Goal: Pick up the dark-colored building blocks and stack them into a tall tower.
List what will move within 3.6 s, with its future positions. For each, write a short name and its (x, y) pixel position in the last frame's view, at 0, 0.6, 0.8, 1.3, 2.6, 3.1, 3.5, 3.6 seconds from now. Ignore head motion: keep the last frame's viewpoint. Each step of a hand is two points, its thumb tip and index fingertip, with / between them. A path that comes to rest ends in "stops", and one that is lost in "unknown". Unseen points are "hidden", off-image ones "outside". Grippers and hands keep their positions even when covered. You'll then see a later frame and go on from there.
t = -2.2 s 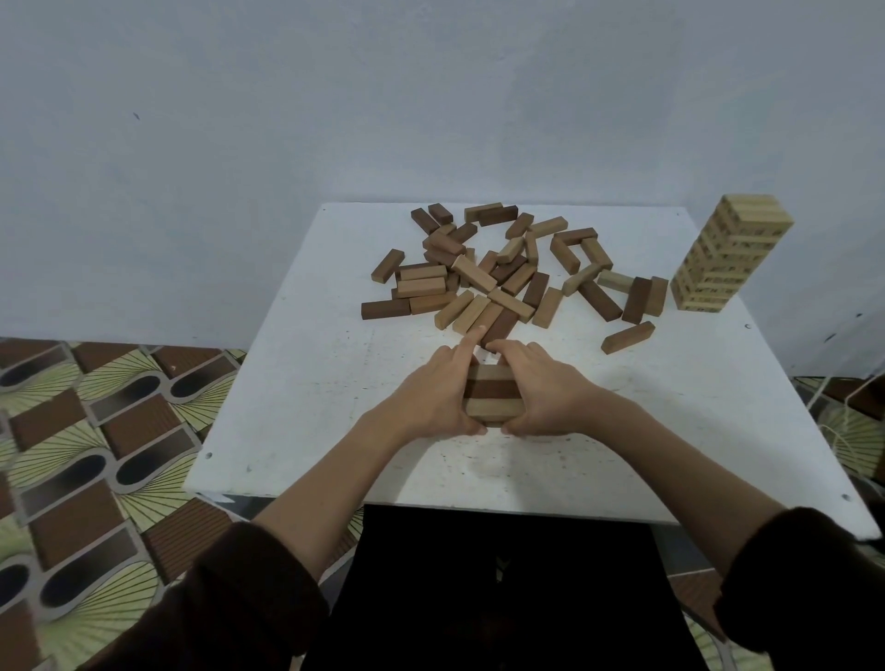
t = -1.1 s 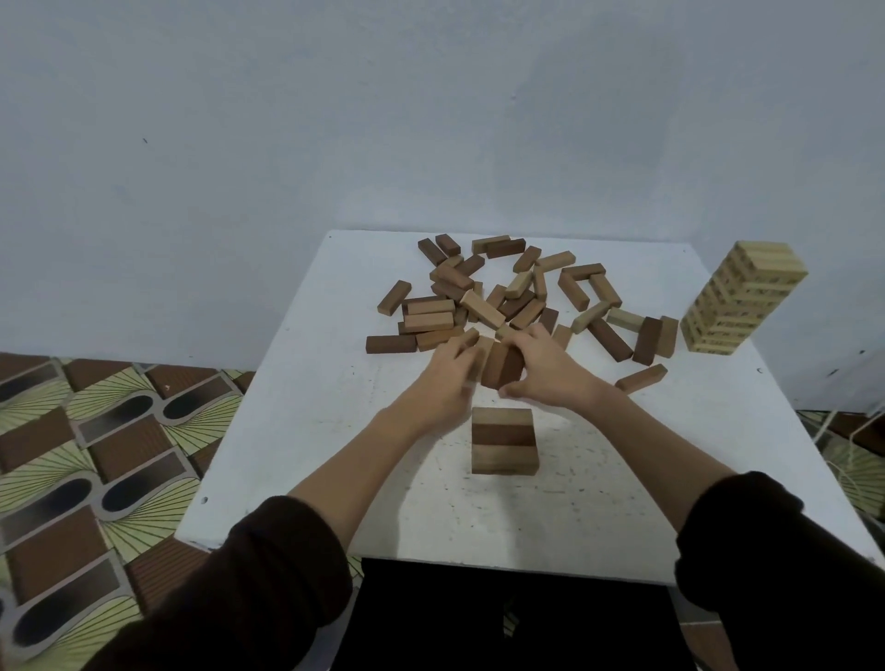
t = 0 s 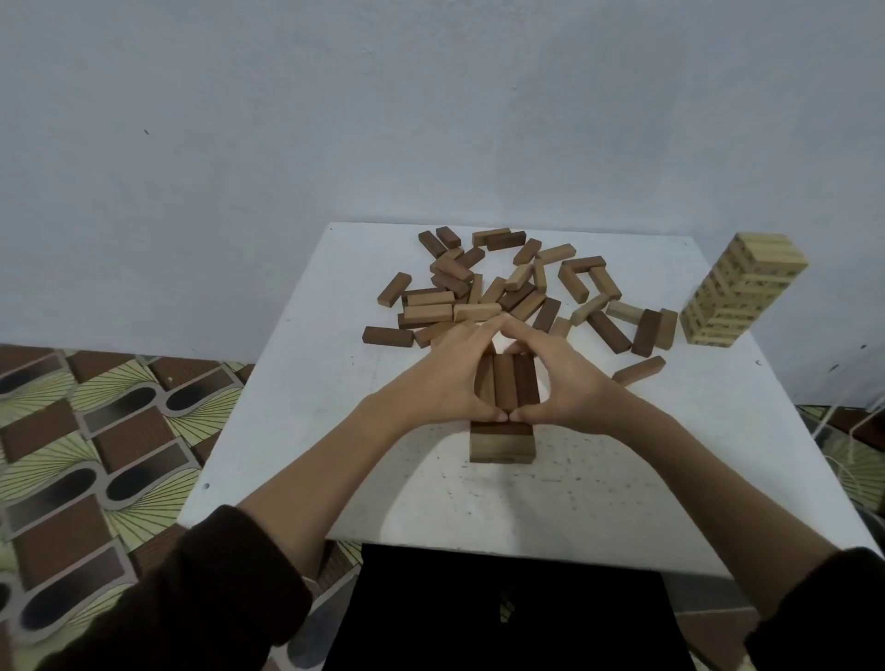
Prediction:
row of three wooden blocks (tan, brown, dark): (505, 380) (505, 421) stops
left hand: (512, 421)/(510, 316) (503, 470)/(497, 356) (505, 466)/(496, 355) (505, 462)/(496, 356) (525, 486)/(469, 379) (522, 484)/(469, 379) (505, 476)/(482, 355) (507, 476)/(485, 353)
right hand: (503, 415)/(493, 325) (507, 460)/(506, 363) (504, 460)/(503, 364) (504, 458)/(502, 366) (484, 461)/(527, 375) (482, 469)/(527, 377) (503, 468)/(510, 349) (500, 470)/(501, 350)

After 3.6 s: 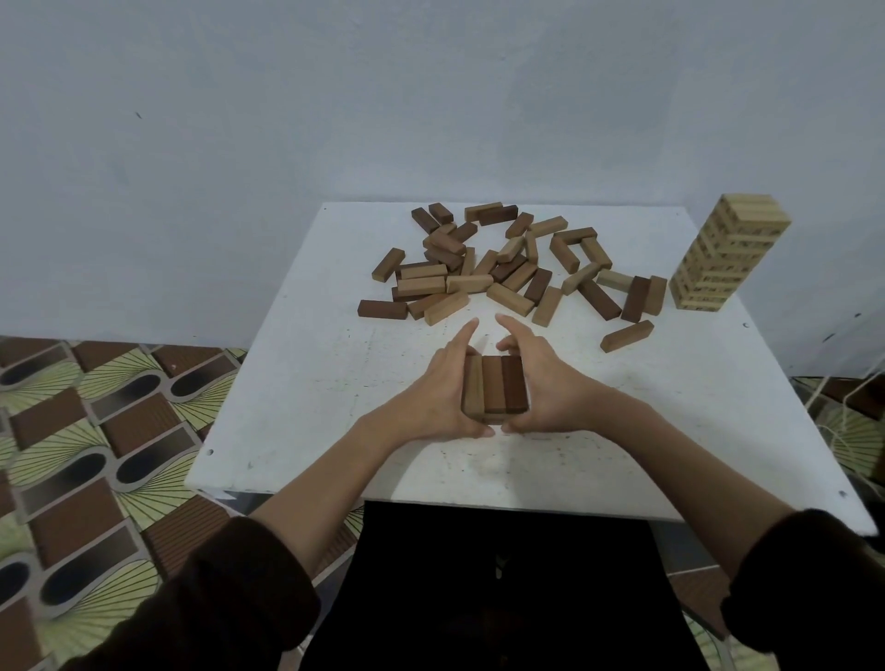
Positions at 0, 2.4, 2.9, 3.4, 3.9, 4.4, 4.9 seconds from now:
row of three wooden blocks (dark, brown, tan): (425, 306) (425, 306) (425, 306) (415, 312) (414, 327) (410, 337) (408, 342)
right hand: (491, 429)/(491, 315) (528, 347)/(503, 340) (514, 315)/(505, 307) (456, 320)/(427, 308) (445, 325)/(418, 323) (419, 357)/(406, 303) (415, 362)/(394, 307)

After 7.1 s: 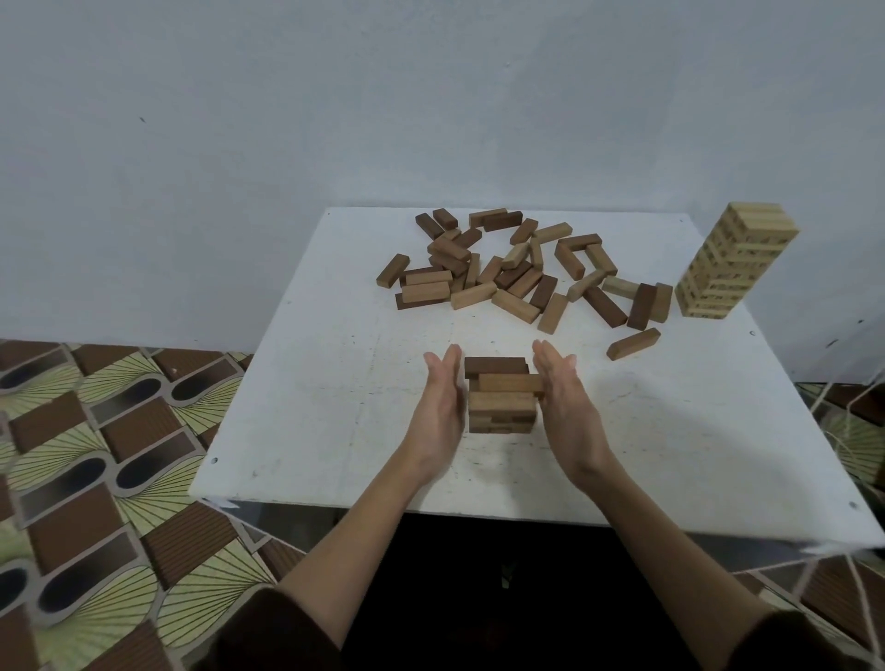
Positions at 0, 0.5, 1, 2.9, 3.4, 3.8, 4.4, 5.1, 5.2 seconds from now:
row of three light brown wooden blocks: (514, 306) (514, 306) (514, 306) (514, 306) (514, 306) (514, 306) (514, 306) (495, 319) (496, 320)

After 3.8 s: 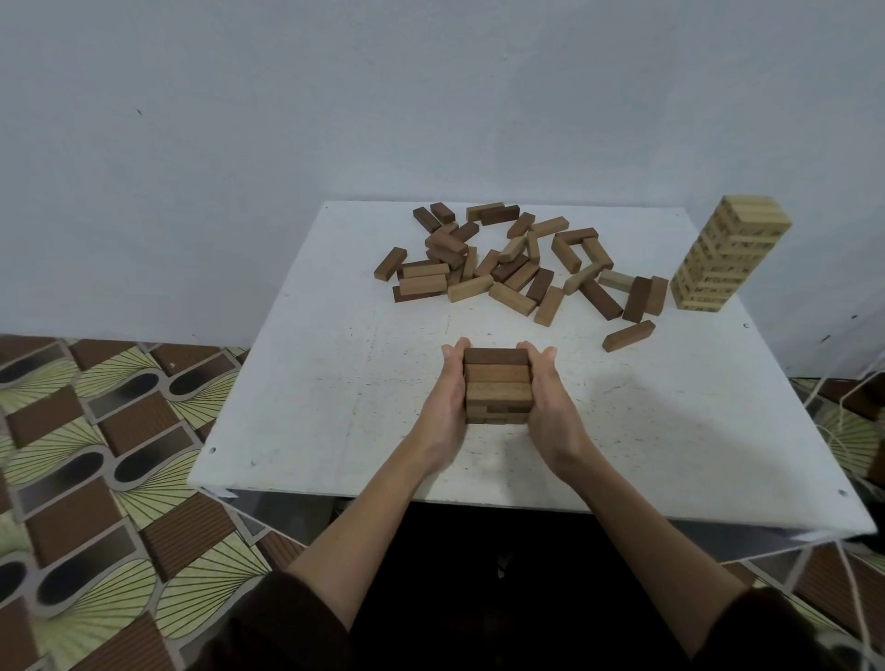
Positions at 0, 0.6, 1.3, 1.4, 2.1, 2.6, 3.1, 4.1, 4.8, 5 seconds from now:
row of three light brown wooden blocks: (512, 299) (512, 299) (492, 307) (492, 308) (488, 306) (483, 312) (485, 319) (500, 317) (499, 364) (500, 365)
left hand: (456, 347)/(471, 344) (461, 319)/(469, 294) (452, 287)/(460, 279) (454, 285)/(458, 283) (482, 310)/(478, 280) (484, 317)/(469, 303) (490, 351)/(473, 277) (506, 351)/(495, 253) (496, 405)/(483, 303) (493, 404)/(474, 306)
right hand: (541, 345)/(499, 345) (564, 323)/(537, 303) (546, 321)/(516, 300) (542, 318)/(516, 303) (513, 325)/(505, 306) (517, 318)/(510, 301) (505, 339)/(496, 284) (503, 346)/(497, 270) (508, 405)/(506, 315) (511, 406)/(508, 320)

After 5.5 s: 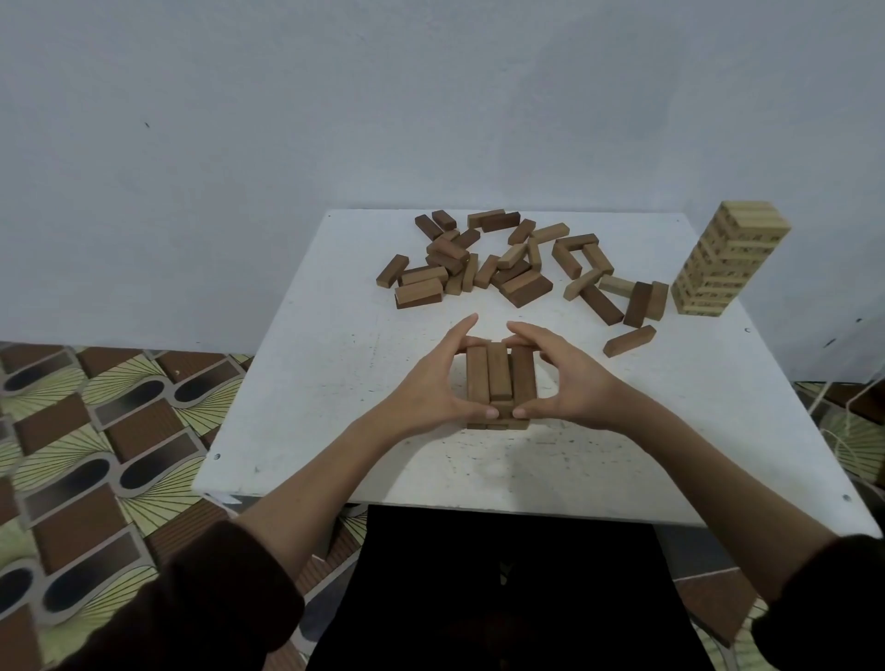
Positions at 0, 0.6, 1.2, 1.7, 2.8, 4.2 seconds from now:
row of three mixed brown wooden blocks: (526, 288) (526, 288) (526, 288) (526, 288) (526, 288) (487, 328)
left hand: (499, 411)/(474, 314) (504, 409)/(476, 319) (505, 410)/(475, 320) (456, 331)/(505, 365) (444, 318)/(448, 317) (495, 352)/(479, 292)
right hand: (504, 412)/(504, 323) (498, 415)/(511, 322) (499, 410)/(506, 323) (534, 334)/(509, 343) (549, 320)/(539, 312) (480, 337)/(490, 289)

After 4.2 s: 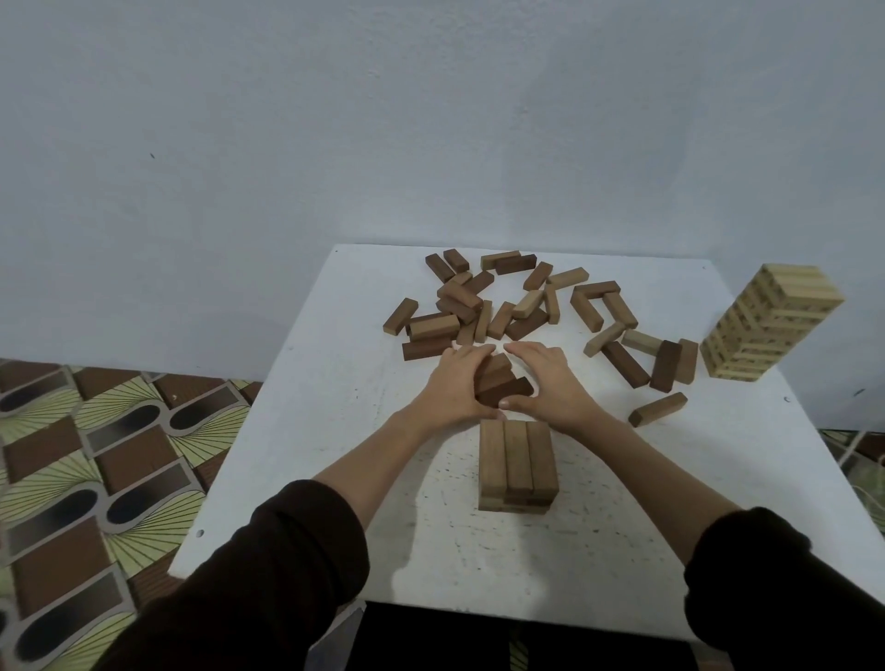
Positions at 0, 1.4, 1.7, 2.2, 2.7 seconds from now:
left hand: (510, 415)/(493, 346) (484, 389)/(462, 323) (482, 400)/(481, 338) (485, 407)/(475, 336) (493, 402)/(490, 340)
right hand: (493, 396)/(505, 342) (509, 387)/(507, 332) (510, 394)/(504, 338) (489, 410)/(498, 347) (500, 399)/(495, 331)

